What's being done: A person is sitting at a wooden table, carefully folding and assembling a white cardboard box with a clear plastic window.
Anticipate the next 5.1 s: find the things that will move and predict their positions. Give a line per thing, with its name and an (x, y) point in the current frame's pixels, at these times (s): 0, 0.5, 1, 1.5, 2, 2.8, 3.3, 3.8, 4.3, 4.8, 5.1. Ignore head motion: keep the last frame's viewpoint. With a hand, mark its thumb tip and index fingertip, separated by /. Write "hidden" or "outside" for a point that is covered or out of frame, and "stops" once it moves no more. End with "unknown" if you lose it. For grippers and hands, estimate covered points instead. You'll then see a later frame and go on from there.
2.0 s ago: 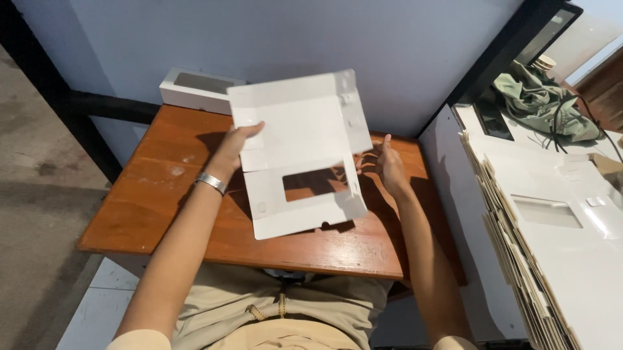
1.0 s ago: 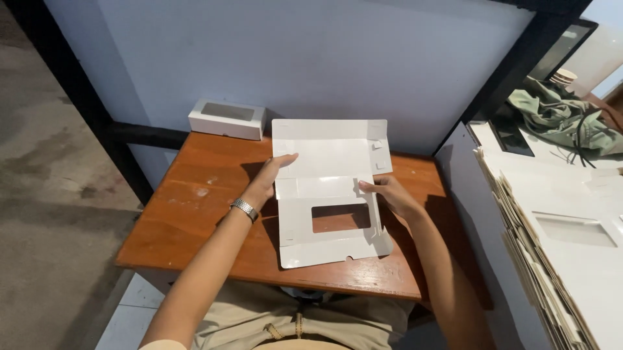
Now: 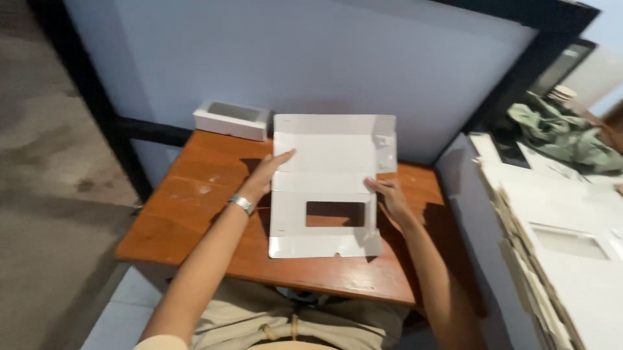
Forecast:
white windowed cardboard box blank: (328, 183) (330, 185) (325, 184) (320, 187) (321, 205) (311, 221) (311, 213) (310, 215) (316, 214) (314, 207) (321, 206)
left hand: (298, 149)/(295, 155) (301, 149)/(296, 158) (291, 151)/(286, 158) (295, 149)/(287, 156) (298, 167)/(292, 165) (289, 160)/(288, 160) (290, 154)/(287, 153) (287, 156)/(284, 159) (290, 150)/(288, 157) (283, 150)/(270, 152) (288, 147)/(277, 150)
right hand: (365, 177)/(364, 186) (367, 171)/(364, 182) (359, 179)/(369, 199) (358, 187)/(362, 203) (391, 165)/(386, 165) (385, 166)/(376, 180) (373, 175)/(369, 169) (361, 191)/(362, 166) (361, 180)/(362, 196) (358, 182)/(355, 197) (362, 179)/(365, 193)

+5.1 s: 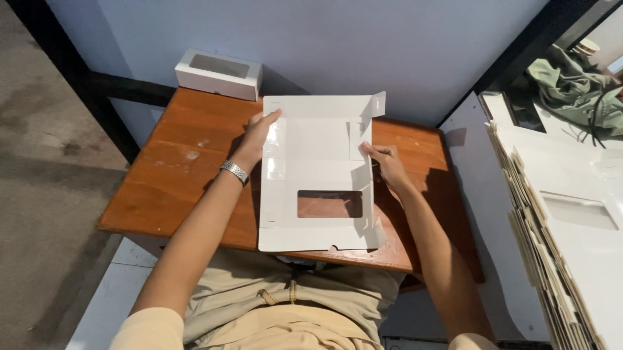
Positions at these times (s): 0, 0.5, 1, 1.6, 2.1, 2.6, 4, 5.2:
white windowed cardboard box blank: (318, 172) (325, 177) (332, 177) (332, 179) (329, 184) (327, 183) (331, 158) (328, 192)
left hand: (282, 109)/(271, 112) (290, 116)/(288, 120) (285, 120)/(282, 124) (288, 118)/(287, 123) (289, 119)/(287, 126) (291, 118)/(286, 129) (296, 119)/(291, 124) (281, 118)/(278, 127)
right hand: (362, 144)/(364, 158) (367, 138)/(381, 166) (376, 131)/(382, 157) (378, 131)/(377, 150) (376, 129)/(379, 154) (376, 128)/(380, 156) (381, 119)/(379, 151) (370, 136)/(378, 161)

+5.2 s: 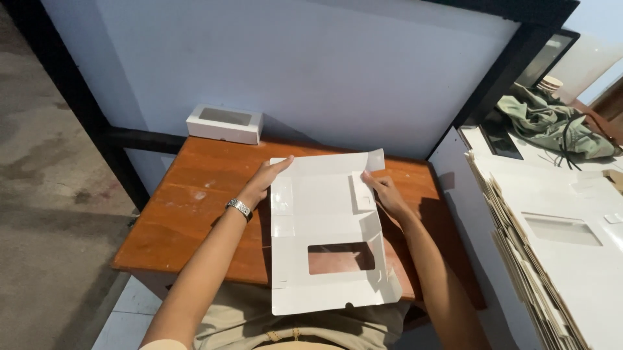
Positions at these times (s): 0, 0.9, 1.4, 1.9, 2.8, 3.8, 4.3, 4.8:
white windowed cardboard box blank: (327, 227) (326, 229) (319, 244) (318, 244) (314, 239) (326, 239) (315, 218) (349, 177)
left hand: (280, 161)/(278, 168) (279, 160)/(277, 168) (289, 167)/(287, 174) (289, 166)/(285, 174) (293, 161)/(290, 168) (298, 161)/(296, 167) (290, 153)/(290, 156) (294, 152)/(298, 156)
right hand: (362, 172)/(372, 195) (376, 168)/(367, 174) (367, 173)/(363, 172) (360, 171)/(364, 187) (358, 174)/(368, 193) (373, 166)/(375, 189) (373, 167)/(380, 192) (429, 160)/(414, 173)

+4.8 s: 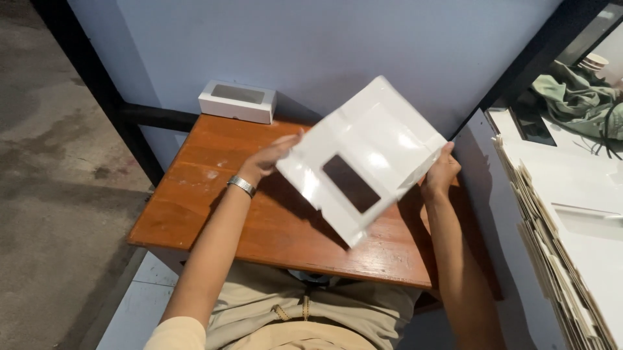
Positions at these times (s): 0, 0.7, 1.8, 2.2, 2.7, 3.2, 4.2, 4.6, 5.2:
white windowed cardboard box blank: (364, 160) (366, 145) (336, 204) (331, 212) (326, 230) (324, 229) (318, 229) (323, 231) (327, 224)
left hand: (308, 133)/(311, 137) (310, 165)/(322, 156) (306, 131)/(306, 145) (307, 140)/(308, 147) (321, 147)/(321, 159) (321, 147)/(319, 158) (316, 150)/(317, 154) (312, 153)/(312, 156) (308, 139)/(316, 154)
right hand: (451, 144)/(433, 157) (464, 143)/(426, 136) (404, 144)/(377, 151) (399, 150)/(381, 158) (371, 163)/(370, 177) (362, 171)/(370, 185) (362, 182)/(378, 201) (367, 188)/(376, 203) (372, 161)/(367, 173)

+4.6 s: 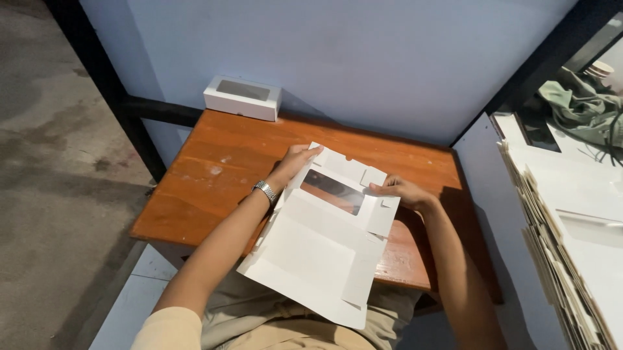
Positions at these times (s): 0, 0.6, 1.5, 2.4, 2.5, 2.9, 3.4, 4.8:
white windowed cardboard box blank: (324, 229) (328, 223) (321, 242) (332, 230) (332, 229) (349, 230) (347, 251) (353, 244)
left hand: (315, 152)/(315, 154) (313, 137)/(320, 153) (363, 175)/(362, 163) (352, 166)/(349, 159) (352, 161)/(349, 155) (339, 152)/(334, 148) (346, 178)/(348, 173) (349, 189)/(348, 174)
right hand: (369, 188)/(379, 203) (375, 161)/(370, 173) (359, 176)/(363, 189) (380, 158)/(363, 173) (374, 156)/(358, 177) (374, 174)/(366, 174) (354, 207)/(360, 212) (353, 187)/(362, 200)

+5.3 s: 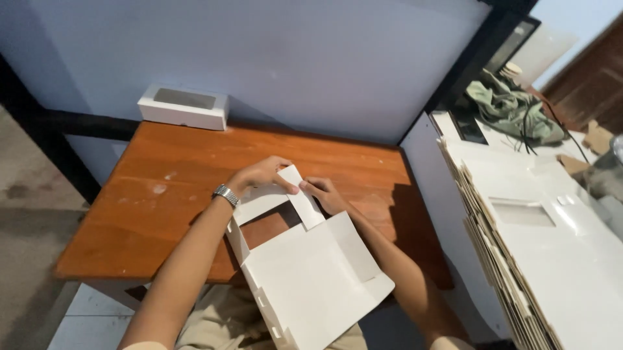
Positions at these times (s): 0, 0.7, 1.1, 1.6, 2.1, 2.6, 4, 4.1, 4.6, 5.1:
white windowed cardboard box blank: (304, 251) (305, 256) (303, 258) (302, 258) (295, 218) (292, 220) (294, 234) (292, 229) (303, 192) (294, 206)
left hand: (297, 194)/(299, 176) (290, 208)/(296, 193) (292, 204)/(296, 188) (293, 198)/(295, 181) (259, 174)/(259, 162) (287, 192)/(288, 188) (289, 208)/(288, 198) (288, 202)/(288, 191) (280, 171)/(273, 176) (249, 159)/(242, 165)
right hand: (299, 182)/(305, 196) (301, 212)/(315, 218) (298, 220)/(308, 222) (305, 220)/(317, 223) (353, 152)/(341, 172) (320, 192)/(316, 169) (320, 184)/(316, 170) (341, 168)/(336, 157) (356, 153)/(352, 153) (354, 160)/(354, 159)

